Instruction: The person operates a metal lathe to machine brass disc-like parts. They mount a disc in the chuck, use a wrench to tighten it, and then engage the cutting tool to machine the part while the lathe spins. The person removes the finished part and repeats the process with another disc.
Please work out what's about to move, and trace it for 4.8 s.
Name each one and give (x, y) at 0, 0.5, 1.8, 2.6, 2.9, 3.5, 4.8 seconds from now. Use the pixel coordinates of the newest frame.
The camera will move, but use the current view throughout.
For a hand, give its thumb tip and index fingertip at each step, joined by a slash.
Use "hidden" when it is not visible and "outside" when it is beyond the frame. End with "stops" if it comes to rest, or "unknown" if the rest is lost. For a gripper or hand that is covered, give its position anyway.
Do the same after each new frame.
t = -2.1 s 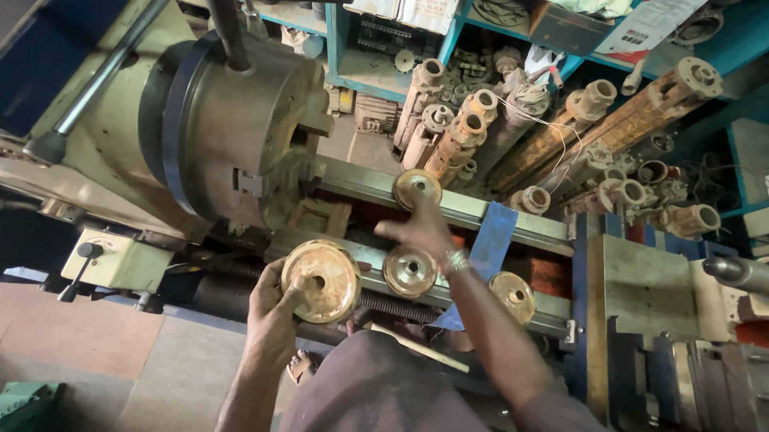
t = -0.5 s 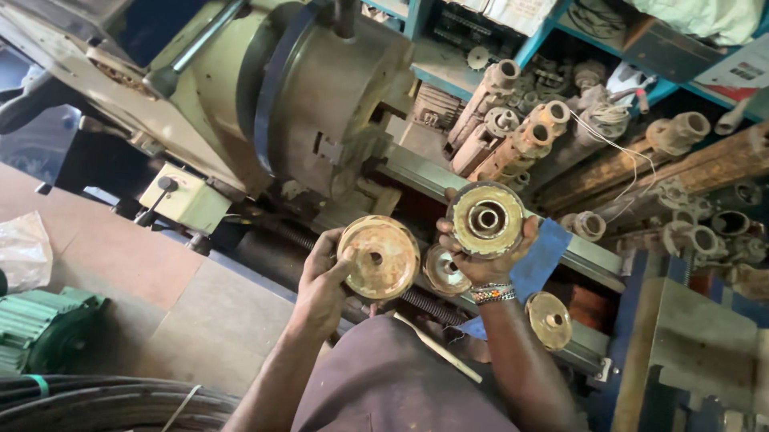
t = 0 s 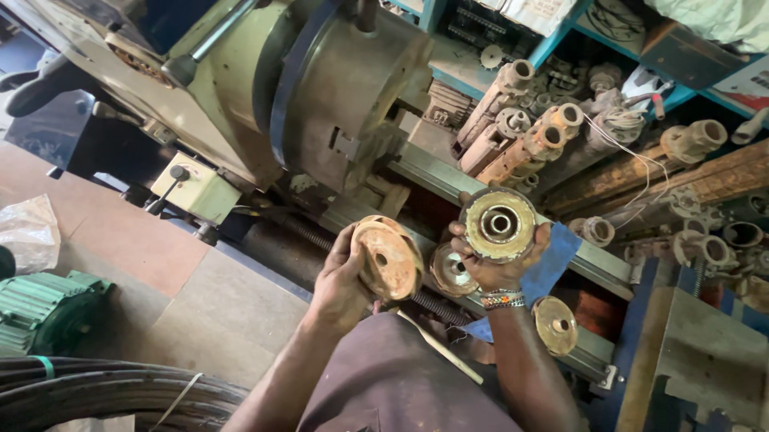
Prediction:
large brass impeller disc: (387, 258) (329, 269) (356, 270) (364, 271) (395, 253) (402, 256) (345, 257)
dark-rimmed brass impeller disc: (499, 224) (493, 226) (466, 246) (460, 252) (473, 248) (480, 250) (480, 253)
left hand: (354, 244)/(369, 228) (345, 243)/(368, 250) (330, 235)/(372, 224) (344, 234)/(377, 231) (379, 253)/(376, 232) (398, 271)/(377, 233) (318, 243)/(321, 220)
right hand: (553, 226)/(491, 190) (547, 227)/(489, 193) (422, 281)/(512, 211) (423, 286)/(507, 211) (437, 287)/(519, 201) (446, 280)/(521, 203) (453, 279)/(515, 208)

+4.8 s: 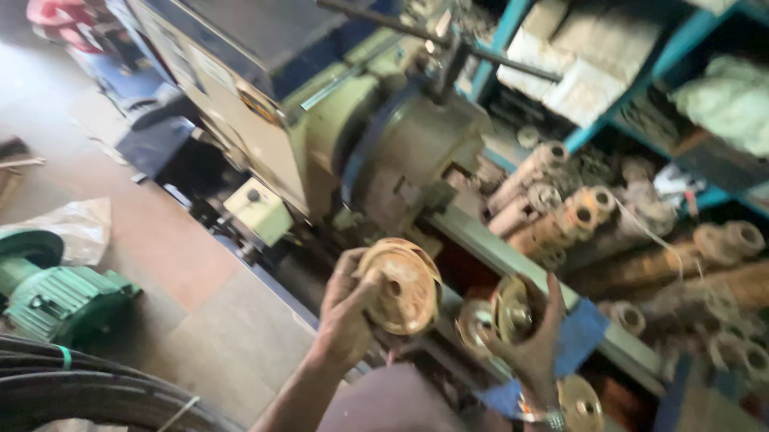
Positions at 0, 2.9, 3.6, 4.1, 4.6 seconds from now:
large brass impeller disc: (398, 287) hidden outside stops
dark-rimmed brass impeller disc: (513, 311) (507, 216) (478, 198) (475, 198) (478, 192)
T-handle chuck key: (454, 50) (454, 50) (472, 68) (474, 89) hidden
left hand: (373, 271)/(377, 253) (401, 26)/outside (444, 49)/(441, 4) (541, 111)/(559, 43) (570, 137)/(555, 76)
right hand: (482, 332)/(549, 276) (473, 248)/(527, 186) (437, 224)/(499, 168) (437, 223)/(497, 176) (440, 216)/(501, 169)

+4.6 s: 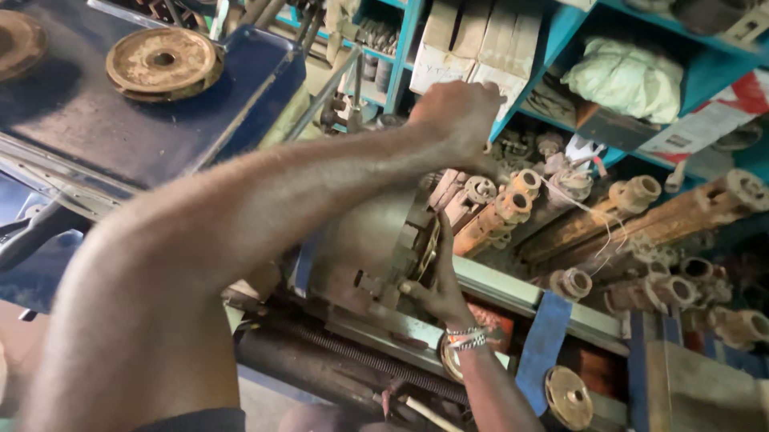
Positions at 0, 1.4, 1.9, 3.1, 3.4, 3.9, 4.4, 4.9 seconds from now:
T-handle chuck key: hidden (426, 141) (385, 146) (310, 324) (308, 361) (320, 382) outside (557, 381)
left hand: (501, 182)/(467, 121) (403, 179)/(412, 132) (325, 132)/(330, 131) (274, 287)/(266, 295) (282, 355)/(274, 336) (330, 399)/(323, 350) outside/(440, 389) (426, 393)/(420, 358)
right hand: (398, 289)/(441, 213) (450, 243)/(497, 191) (409, 148)/(444, 156) (338, 331)/(374, 291) (337, 389)/(341, 348) (343, 431)/(336, 408) outside/(438, 415) (545, 393)/(549, 378)

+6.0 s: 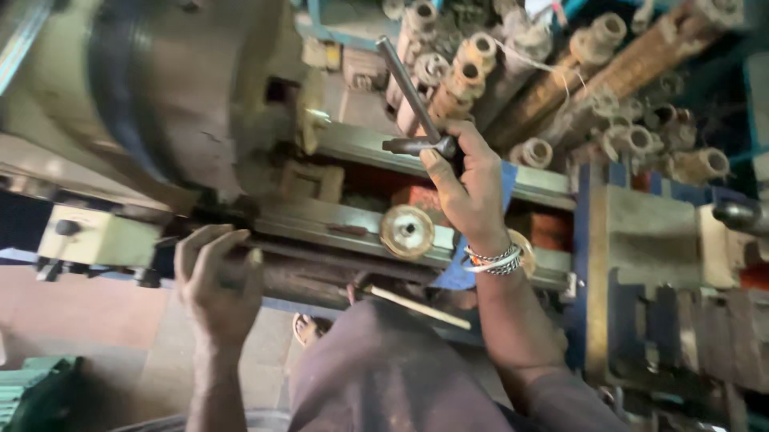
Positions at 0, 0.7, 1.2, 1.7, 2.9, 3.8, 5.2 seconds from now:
dark-rimmed brass impeller disc: (311, 113) (311, 113) (311, 113) (311, 113) (322, 78) (436, 220) (366, 223)
T-handle chuck key: (435, 142) outside outside outside outside outside outside
left hand: (254, 252)/(239, 230) (148, 303)/(115, 278) (95, 19)/outside unknown
right hand: (421, 149)/(430, 131) outside (212, 18)/outside outside (306, 104)/(325, 61) (421, 278)/(391, 155) (366, 253)/(368, 191)

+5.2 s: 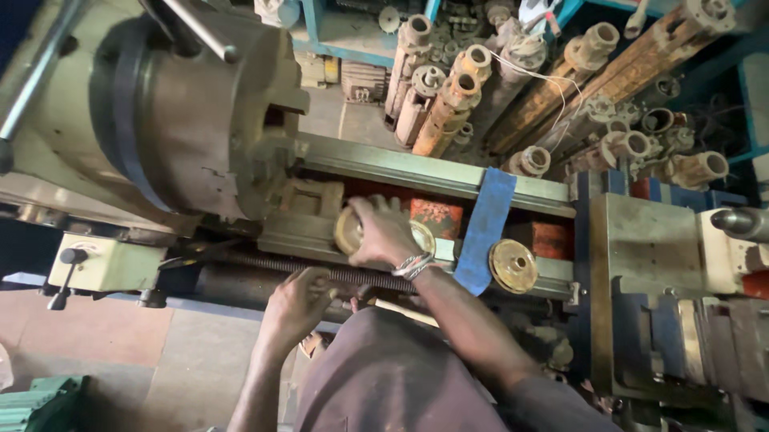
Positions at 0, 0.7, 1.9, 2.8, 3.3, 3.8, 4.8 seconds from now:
dark-rimmed brass impeller disc: (357, 230) (419, 174) (422, 181) stops
pale brass impeller disc: (513, 265) (513, 265) (512, 246) (312, 139) (304, 133) (286, 136) (254, 131)
T-handle chuck key: (178, 17) (178, 17) (178, 17) (178, 17) (178, 17) outside outside
left hand: (333, 292)/(325, 273) (327, 299)/(323, 271) (364, 307)/(363, 269) (238, 289)/(199, 251) (90, 226)/(19, 181) outside (199, 32)/outside
right hand: (358, 260)/(358, 198) (407, 199)/(428, 151) (555, 270)/(501, 196) (334, 122)/(331, 92) (306, 133)/(328, 98) (305, 135)/(320, 99) (395, 135)/(401, 104)

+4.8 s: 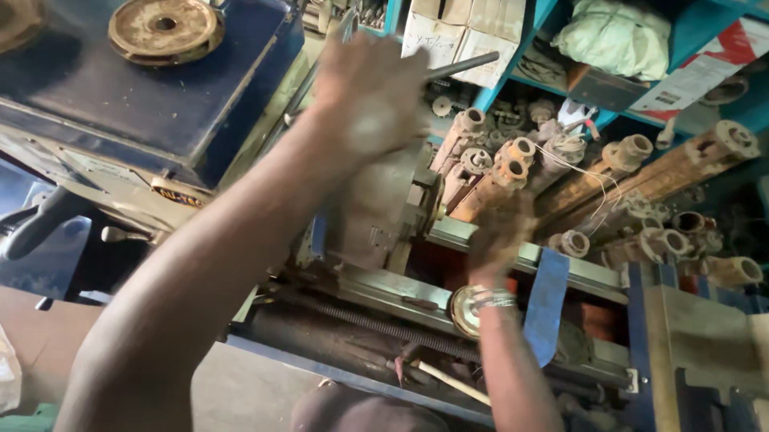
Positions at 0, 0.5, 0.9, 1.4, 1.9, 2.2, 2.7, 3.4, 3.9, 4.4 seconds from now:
pale brass impeller disc: (433, 204) (431, 222) (435, 215) stops
T-handle chuck key: (415, 78) (397, 105) (394, 104) (375, 158) (335, 299) (337, 305) (340, 312) (335, 322) (329, 327) (336, 314)
round steel lathe chuck: (373, 210) (373, 210) (373, 210) (366, 224) (371, 191) (374, 192) stops
left hand: (412, 131)/(413, 74) (383, 141)/(387, 87) (362, 144)/(339, 112) (312, 189)/(329, 174) (255, 285)/(267, 278) (235, 285)/(251, 297) (218, 268)/(241, 294) (214, 281)/(245, 304) (242, 273)/(254, 286) (351, 338)/(356, 323)
right hand: (513, 214)/(515, 188) (456, 171)/(470, 148) (427, 94)/(460, 99) (398, 146)/(458, 141) (379, 308)/(417, 285) (390, 319)/(433, 315) (405, 338)/(437, 342) (399, 356)/(428, 359) (383, 351)/(402, 349) (561, 304)/(531, 296)

